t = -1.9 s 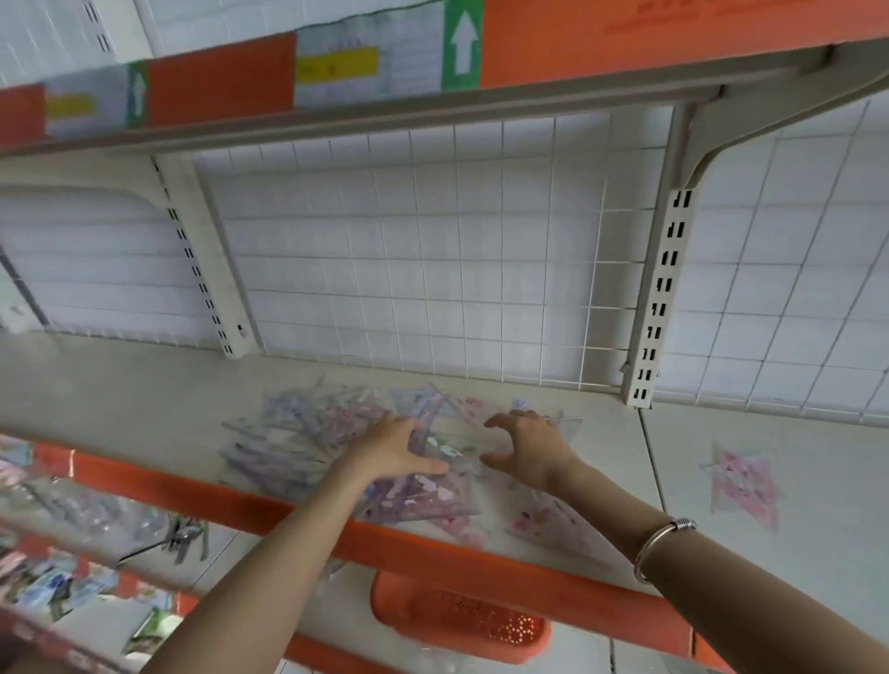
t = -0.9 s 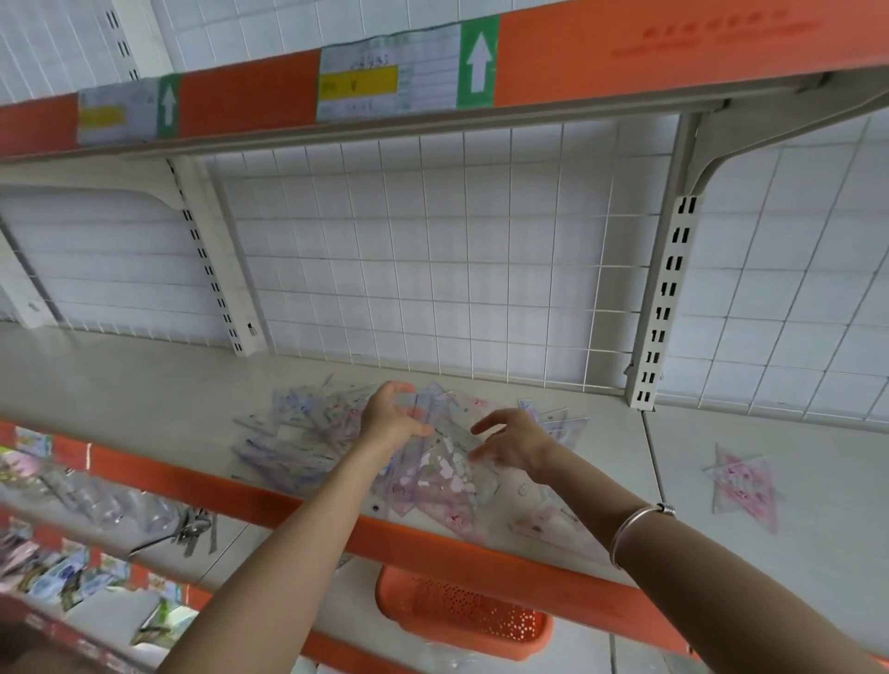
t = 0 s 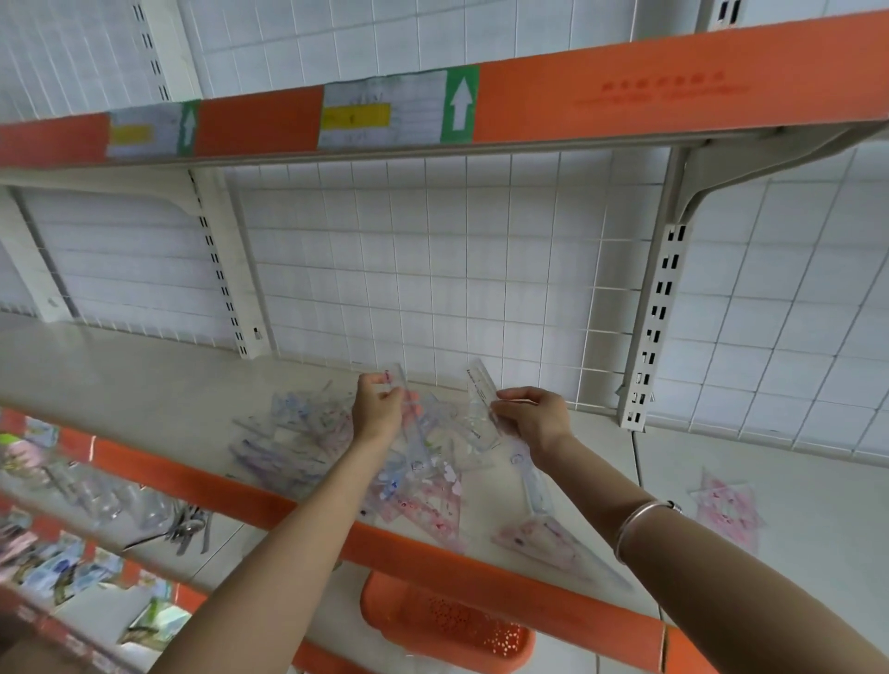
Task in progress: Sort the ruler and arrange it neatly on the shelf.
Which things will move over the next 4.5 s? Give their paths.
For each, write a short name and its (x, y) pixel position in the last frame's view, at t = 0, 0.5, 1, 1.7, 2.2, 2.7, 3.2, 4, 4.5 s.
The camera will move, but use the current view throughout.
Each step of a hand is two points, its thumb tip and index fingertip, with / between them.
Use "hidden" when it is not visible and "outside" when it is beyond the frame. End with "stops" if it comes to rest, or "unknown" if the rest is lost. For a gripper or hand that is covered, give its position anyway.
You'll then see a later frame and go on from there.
clear straight ruler: (503, 431) (454, 396) (437, 427) (474, 422) (461, 439) (481, 446) (478, 449) (493, 447) (479, 448)
clear set square with white pattern: (421, 445) (414, 416) (409, 419) (414, 414) (419, 419) (420, 419) (421, 422) (430, 427) (436, 423)
left hand: (392, 391)/(389, 380) (423, 392)/(429, 391) (418, 428)/(423, 394) (423, 421)/(422, 394) (427, 409)/(434, 394) (428, 413)/(425, 405) (436, 415)/(435, 406) (432, 407)/(435, 408) (442, 414)/(442, 415)
right hand: (490, 411)/(497, 402) (451, 404)/(459, 392) (442, 416)/(441, 412) (479, 410)/(475, 404) (460, 435)/(462, 422) (479, 437)/(485, 426) (474, 439)/(480, 426) (494, 434)/(503, 422) (475, 433)/(485, 421)

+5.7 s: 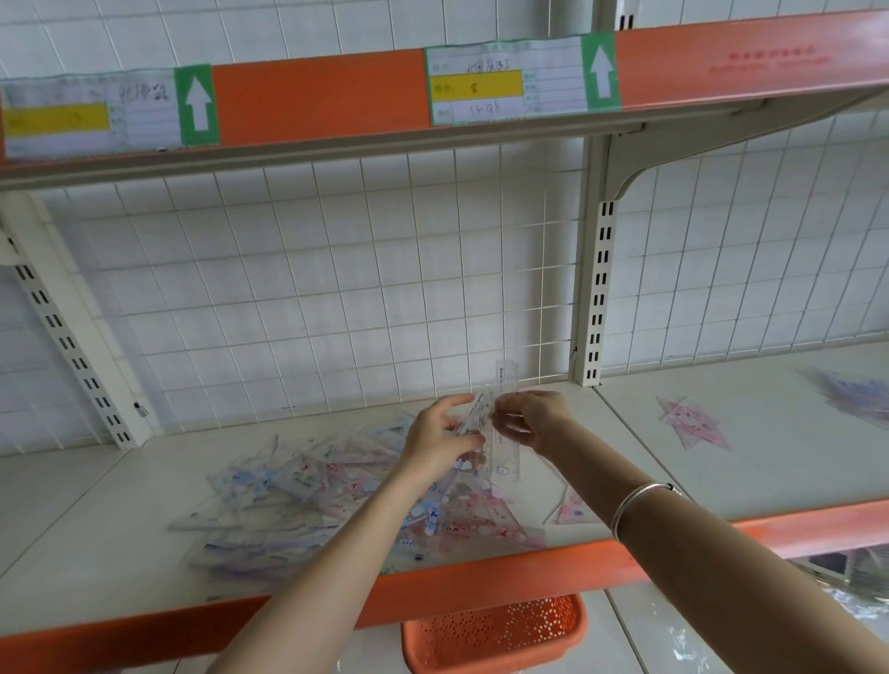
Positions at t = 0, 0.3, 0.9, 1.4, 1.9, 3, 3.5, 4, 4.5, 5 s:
clear straight ruler: (506, 421) (512, 424) (510, 433) (603, 410) (735, 405) outside outside outside outside hidden
clear set square with white pattern: (472, 431) (478, 429) (474, 433) (499, 424) (626, 411) (824, 381) (808, 401) (829, 419) (813, 430) (813, 430)
left hand: (488, 439)/(474, 393) (492, 441)/(481, 396) (489, 440)/(486, 399) (514, 427)/(517, 393) (666, 410)/(673, 379) outside outside/(861, 364) outside outside outside/(870, 353)
right hand: (496, 409)/(498, 406) (503, 409)/(501, 406) (499, 410)/(493, 409) (592, 394)/(589, 388) (728, 389)/(736, 373) outside outside outside outside outside

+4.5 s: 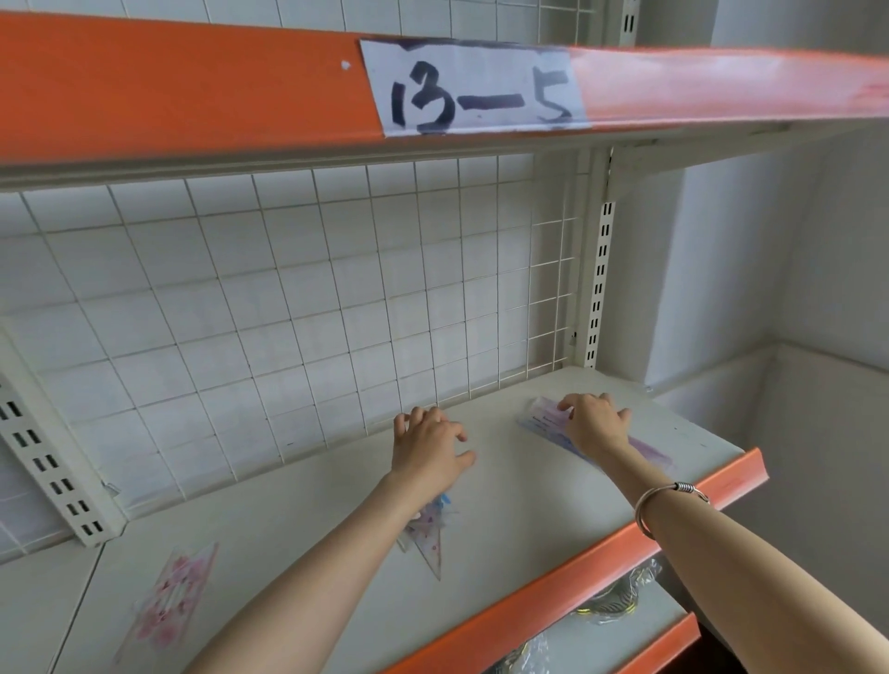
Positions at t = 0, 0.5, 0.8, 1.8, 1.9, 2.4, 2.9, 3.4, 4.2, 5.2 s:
left hand: (477, 442)/(468, 429) (421, 455)/(414, 439) (281, 493)/(281, 469) outside outside outside outside outside outside outside
right hand: (585, 418)/(562, 404) (513, 426)/(484, 404) (368, 455)/(337, 437) outside outside outside outside outside outside outside

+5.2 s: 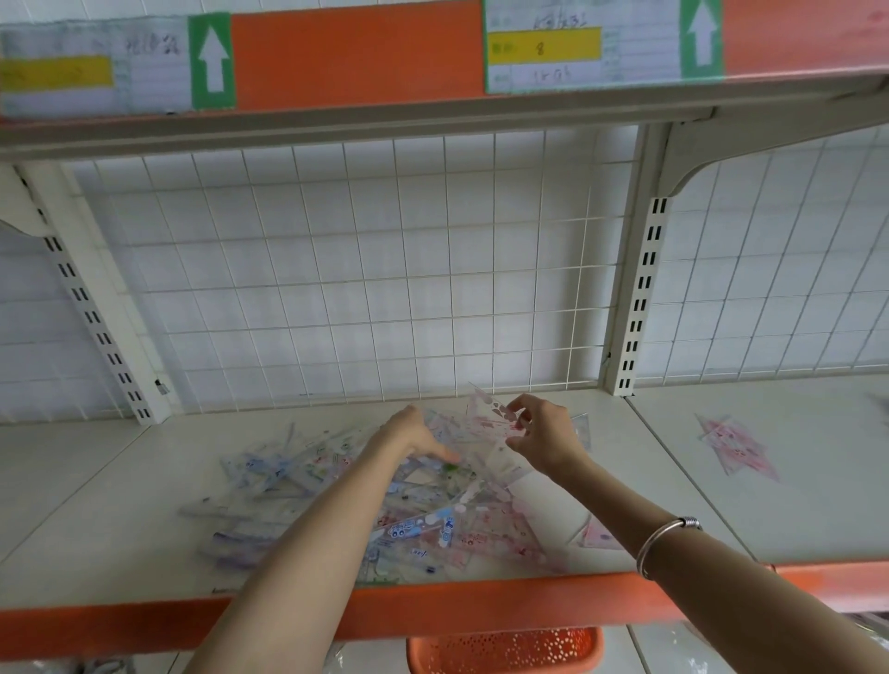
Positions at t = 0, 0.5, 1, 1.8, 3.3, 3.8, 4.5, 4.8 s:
clear set square with red pattern: (493, 417) (516, 413) (552, 412) (538, 411) (585, 419) (590, 422) (585, 397) (586, 395)
blue patterned set square: hidden hidden hidden hidden (541, 459) (542, 458) (563, 442) (575, 441)
pink set square with white pattern: hidden (444, 424) (488, 427) (476, 431) (542, 411) (538, 405) (555, 389) (560, 389)
left hand: (463, 456)/(419, 422) (468, 442)/(452, 424) (494, 445)/(474, 407) (488, 444)/(460, 432) (583, 438)/(535, 425) (577, 438)/(538, 429) (571, 417)/(576, 409) (572, 414)/(542, 362)
right hand: (515, 439)/(508, 415) (537, 437)/(532, 413) (574, 432)/(567, 410) (560, 435)/(555, 410) (602, 444)/(602, 422) (608, 441)/(605, 416) (601, 421)/(606, 402) (608, 421)/(611, 400)

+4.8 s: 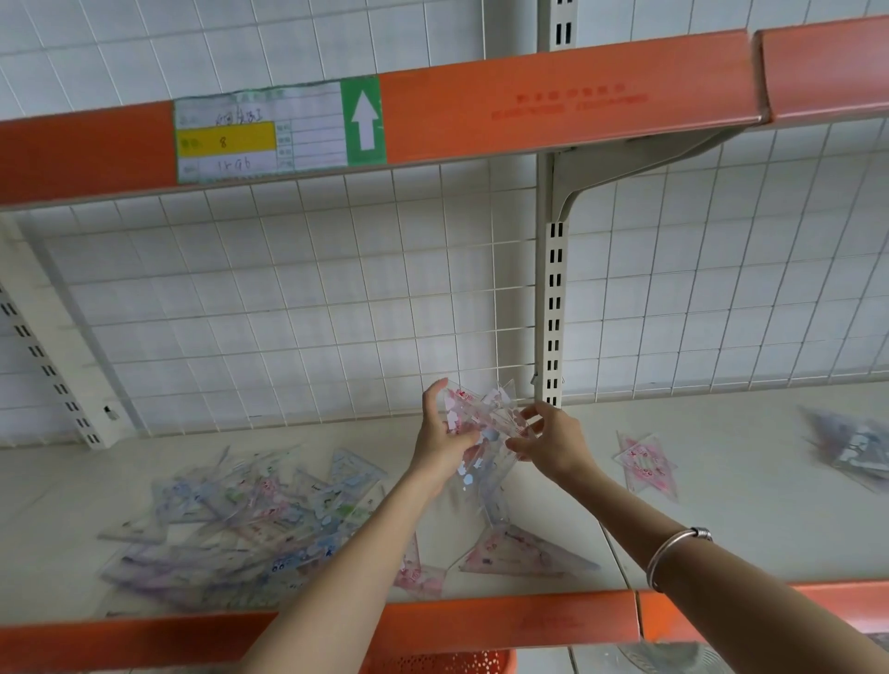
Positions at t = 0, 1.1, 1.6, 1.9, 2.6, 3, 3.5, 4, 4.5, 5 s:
clear set square with red pattern: (492, 417) (474, 421) (449, 422) (446, 422) (444, 423) (468, 417) (520, 406) (635, 416) (747, 425) (790, 425)
blue patterned set square: (476, 463) (473, 487) (479, 515) (478, 515) (498, 424) (539, 412) (665, 454) (655, 461) (646, 467) (646, 467)
pink set square with white pattern: (467, 411) (472, 411) (466, 418) (465, 417) (461, 415) (494, 417) (561, 414) (665, 420) (851, 433) (870, 450)
long clear set square: hidden hidden hidden hidden hidden hidden hidden hidden (780, 451) (821, 462)
left hand: (477, 436)/(451, 384) (474, 429)/(473, 420) (462, 438)/(456, 423) (458, 437)/(448, 422) (463, 436)/(458, 423) (483, 432)/(479, 417) (539, 417)/(535, 406) (661, 429)/(648, 414) (768, 434)/(752, 415) (817, 432)/(780, 393)
right hand: (510, 443)/(517, 421) (508, 450)/(507, 421) (505, 459)/(514, 430) (491, 482)/(512, 462) (529, 420)/(535, 417) (572, 421)/(578, 421) (688, 457)/(692, 456) (717, 428)/(708, 428) outside/(879, 435) outside

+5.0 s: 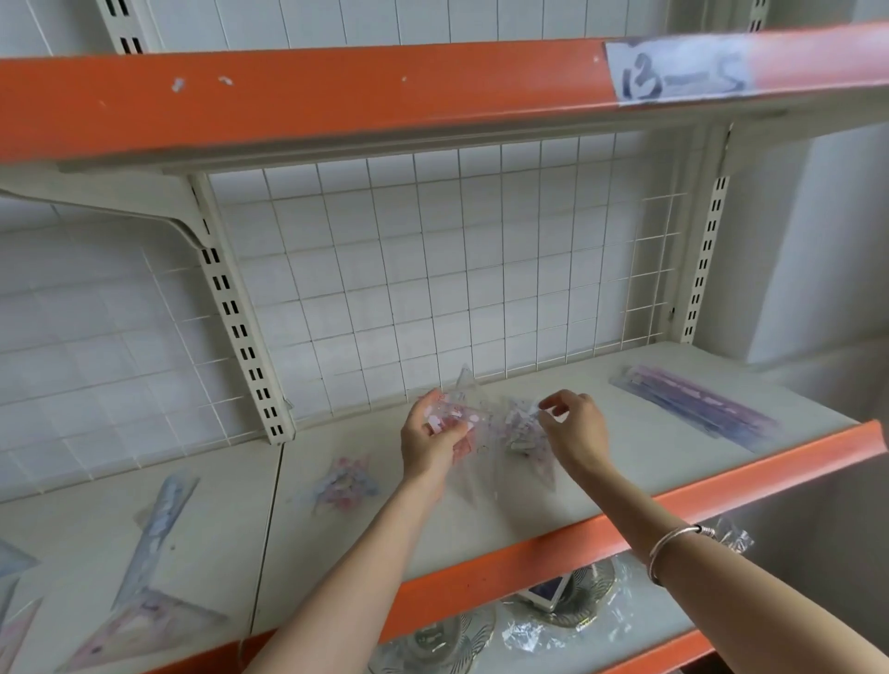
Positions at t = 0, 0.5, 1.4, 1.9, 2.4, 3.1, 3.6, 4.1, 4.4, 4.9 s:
clear set square with red pattern: (453, 422) (410, 426) (248, 470) (218, 487) (248, 475) (364, 436) (403, 417) (451, 406) (470, 406) (471, 403)
pale clear set square: (469, 420) (430, 420) (291, 462) (303, 459) (338, 478) stops
long clear set square: (475, 452) (433, 465) (226, 529) (204, 541) (246, 516) (377, 473) (516, 428) (549, 432) stops
left hand: (471, 426)/(448, 393) (438, 439)/(396, 389) (273, 502)/(230, 427) (242, 511)/(218, 448) (271, 497)/(253, 444) (387, 457)/(368, 404) (423, 432)/(402, 388) (471, 424)/(454, 384) (492, 425)/(476, 381) (489, 427)/(474, 382)
right hand: (545, 415)/(542, 408) (450, 428)/(458, 424) (310, 457)/(317, 459) (348, 456)/(347, 456) (378, 481)/(376, 482) (407, 438)/(415, 429) (515, 399)/(508, 390) (570, 411)/(565, 402) (534, 383)/(534, 388) (531, 389)/(521, 383)

